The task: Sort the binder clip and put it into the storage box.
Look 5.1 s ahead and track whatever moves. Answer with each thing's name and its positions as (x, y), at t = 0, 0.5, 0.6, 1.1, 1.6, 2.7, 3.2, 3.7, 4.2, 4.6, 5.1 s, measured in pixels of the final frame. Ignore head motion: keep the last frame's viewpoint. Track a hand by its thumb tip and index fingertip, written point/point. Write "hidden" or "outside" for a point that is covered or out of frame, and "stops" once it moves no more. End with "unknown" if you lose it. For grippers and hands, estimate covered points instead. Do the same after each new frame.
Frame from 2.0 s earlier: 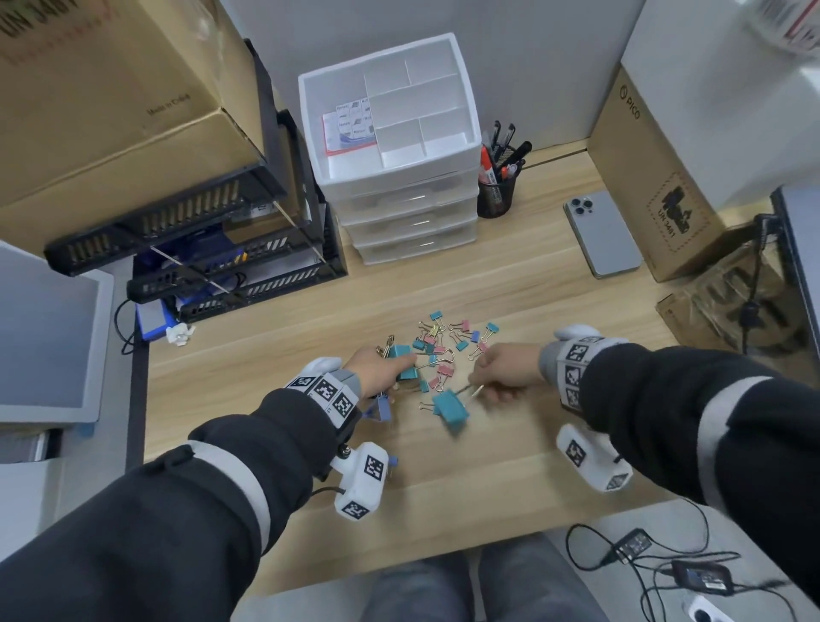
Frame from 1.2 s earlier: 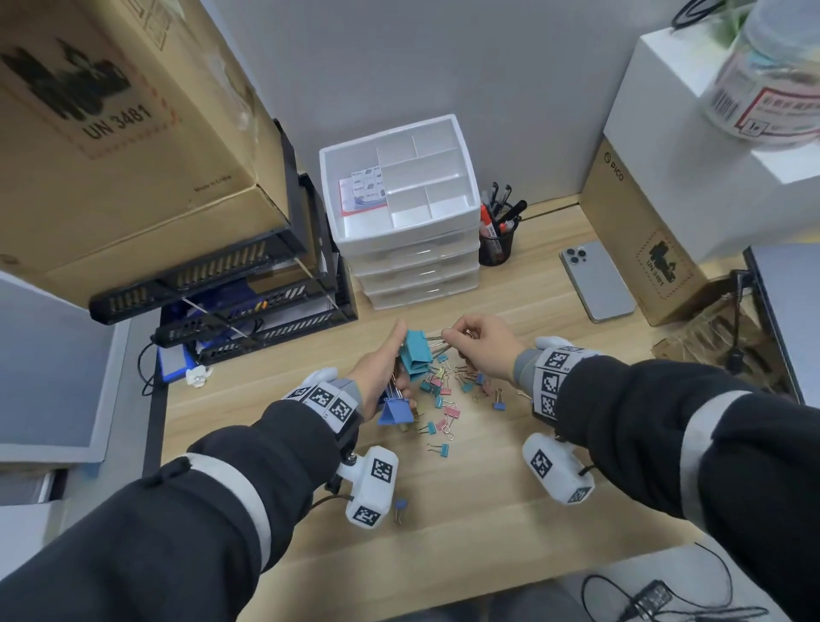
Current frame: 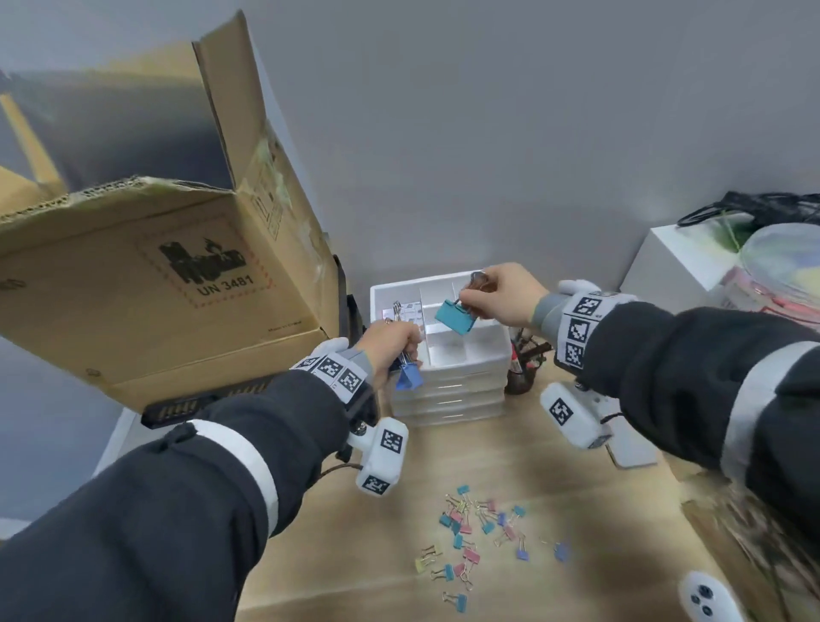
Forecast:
large teal binder clips: (455, 317) (470, 313) (479, 316) stops
large blue binder clips: (407, 376) (438, 315) (442, 318) (451, 314) (452, 320) (451, 322) (442, 320) stops
left hand: (415, 342)/(415, 341) (450, 262)/(458, 287) (460, 267)/(460, 290) (476, 269)/(452, 296) (473, 290)/(452, 308) (446, 293)/(438, 296) (431, 330)/(430, 298) (413, 457)/(414, 459) (439, 530)/(443, 522) (447, 545)/(452, 529) (494, 522)/(506, 514)
right hand: (462, 295)/(469, 304) (463, 295)/(466, 289) (467, 298)/(469, 291) (474, 303)/(472, 288) (489, 307)/(481, 289) (484, 294)/(465, 271) (498, 310)/(492, 269) (529, 442)/(524, 435) (557, 555)/(547, 539) (538, 548)/(528, 543) (519, 550)/(538, 555)

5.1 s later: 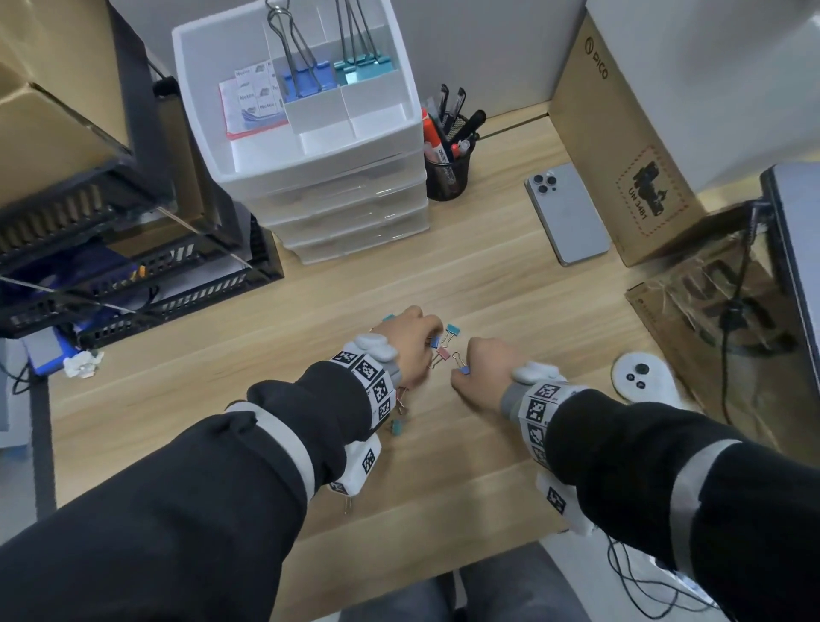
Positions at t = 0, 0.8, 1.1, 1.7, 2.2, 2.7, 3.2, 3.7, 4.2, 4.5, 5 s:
bunch of small blue binder clips: (464, 369) (435, 349) (403, 353) (415, 393) (414, 395) (380, 282) (349, 210) (319, 137) stops
left hand: (427, 347)/(441, 336) (404, 352)/(411, 339) (385, 352)/(377, 344) (370, 496)/(338, 483) (369, 443)/(349, 433) (366, 275)/(347, 282) (251, 175)/(236, 142) (245, 179)/(243, 159) (295, 298)/(297, 294) (347, 375)/(353, 371) (394, 403)/(393, 398)
right hand: (456, 368)/(475, 370) (423, 340)/(418, 348) (381, 326)/(381, 346) (395, 361)/(394, 387) (389, 370)/(391, 395) (334, 264)/(334, 273) (315, 115)/(316, 101) (299, 51)/(302, 67) (371, 251)/(368, 259) (445, 344)/(422, 344) (443, 373)/(431, 370)

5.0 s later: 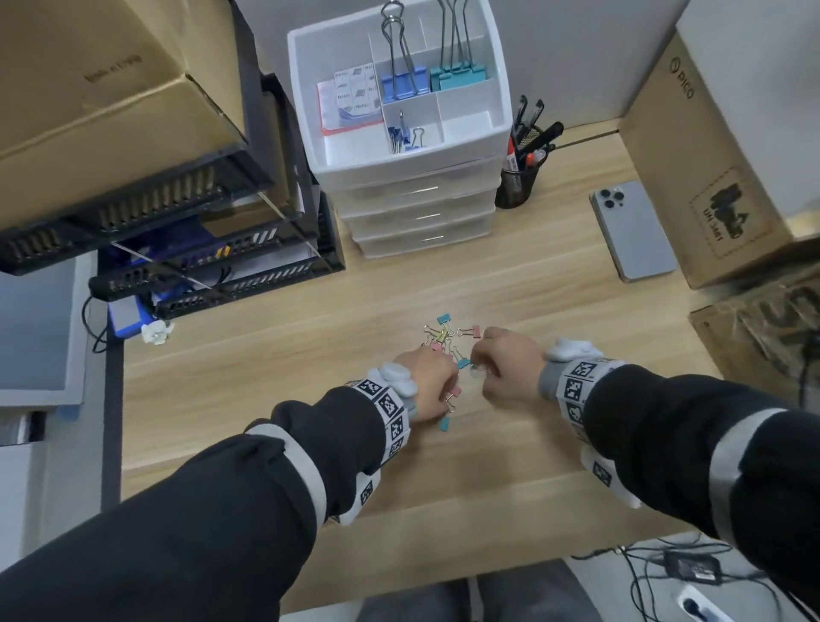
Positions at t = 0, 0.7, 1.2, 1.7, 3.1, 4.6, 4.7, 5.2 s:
bunch of small pink binder clips: (451, 385) (451, 384) (475, 386) (500, 367) hidden hidden hidden (457, 329)
left hand: (443, 399)/(443, 394) (444, 399)/(437, 376) (435, 402)/(444, 391) (446, 385)/(445, 390) (444, 365)/(440, 358) (406, 362)/(396, 382) (393, 363)/(390, 382) (420, 319)/(406, 338)
right hand: (492, 375)/(479, 372) (458, 399)/(448, 377) (477, 388)/(475, 385) (482, 360)/(492, 370) (490, 304)/(490, 321) (433, 346)/(431, 344) (427, 342)/(431, 344) (450, 316)/(452, 321)

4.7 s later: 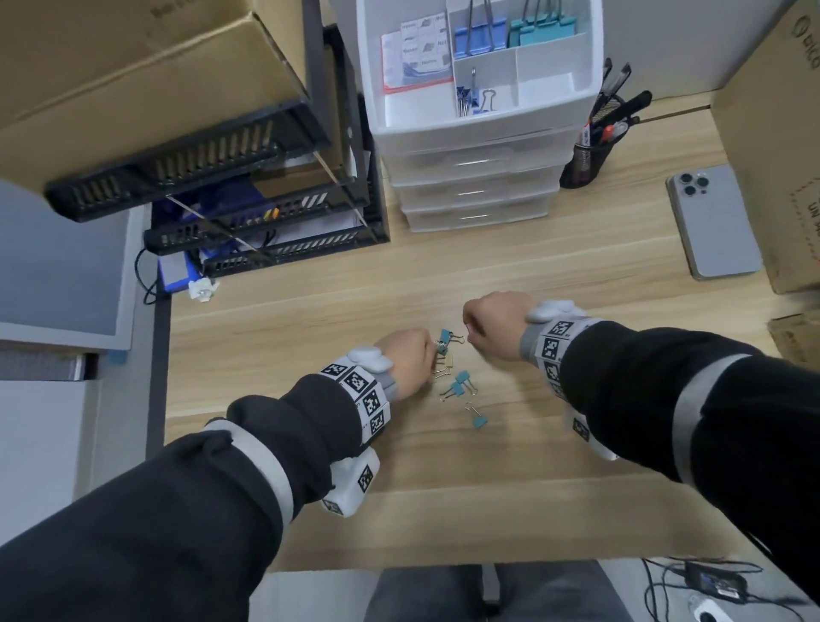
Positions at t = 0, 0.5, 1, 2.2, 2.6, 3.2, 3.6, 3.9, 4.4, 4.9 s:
bunch of small pink binder clips: hidden (509, 313) hidden outside outside outside outside hidden hidden hidden
left hand: (432, 342)/(427, 361) (468, 300)/(451, 318) (512, 289)/(511, 281) outside (420, 28)/outside (413, 50)/(415, 21) (411, 73)/(417, 53) (417, 146)/(424, 144) (435, 349)/(438, 345) (456, 385)/(459, 381)
right hand: (469, 324)/(473, 327) (499, 299)/(501, 305) (488, 267)/(470, 266) outside outside outside outside outside (552, 326)/(561, 339) (517, 355)/(532, 356)

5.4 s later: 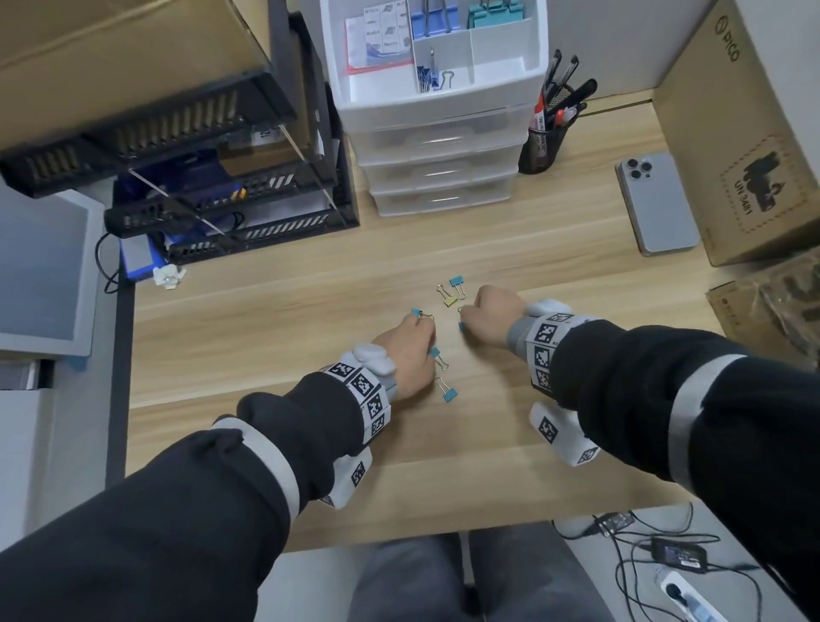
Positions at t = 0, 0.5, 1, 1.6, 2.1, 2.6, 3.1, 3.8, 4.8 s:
bunch of small teal binder clips: (437, 349) (479, 321) hidden hidden hidden (415, 322) (460, 287) (477, 283) (464, 203)
left hand: (423, 353)/(425, 345) (425, 359)/(428, 356) (418, 377)/(424, 361) (419, 372)/(419, 365) (395, 327)/(400, 332) (423, 335)/(402, 323) (427, 329)/(400, 327) (420, 302)/(418, 310) (456, 184)/(434, 186)
right hand: (467, 310)/(478, 318) (475, 331)/(485, 323) (486, 317)/(489, 329) (441, 408)/(466, 383) (458, 362)/(476, 370) (471, 305)/(481, 315) (445, 280)/(470, 283) (467, 269)/(466, 272) (437, 185)/(451, 192)

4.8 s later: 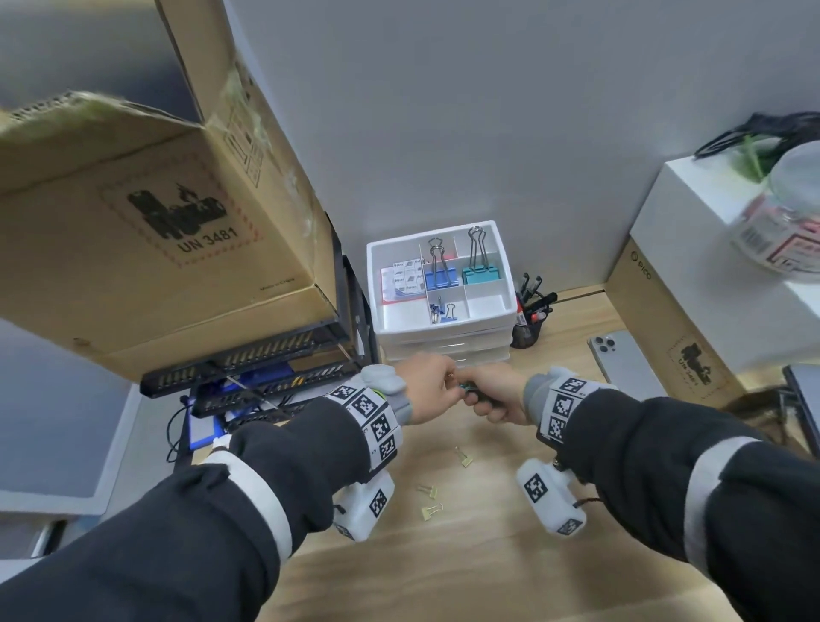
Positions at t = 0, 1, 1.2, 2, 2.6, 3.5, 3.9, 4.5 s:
bunch of small teal binder clips: (471, 389) (472, 383) (474, 382) (519, 255) (484, 221) (474, 245) (470, 252) (470, 252)
left hand: (464, 385)/(449, 387) (476, 348)/(468, 351) (479, 351)/(476, 348) (406, 299)/(406, 283) (404, 288)/(394, 270) (403, 296)/(396, 281) stops
right hand: (451, 380)/(461, 387) (450, 348)/(435, 352) (463, 337)/(438, 338) (504, 239)/(503, 251) (475, 221)/(480, 228) (472, 236)/(479, 236) stops

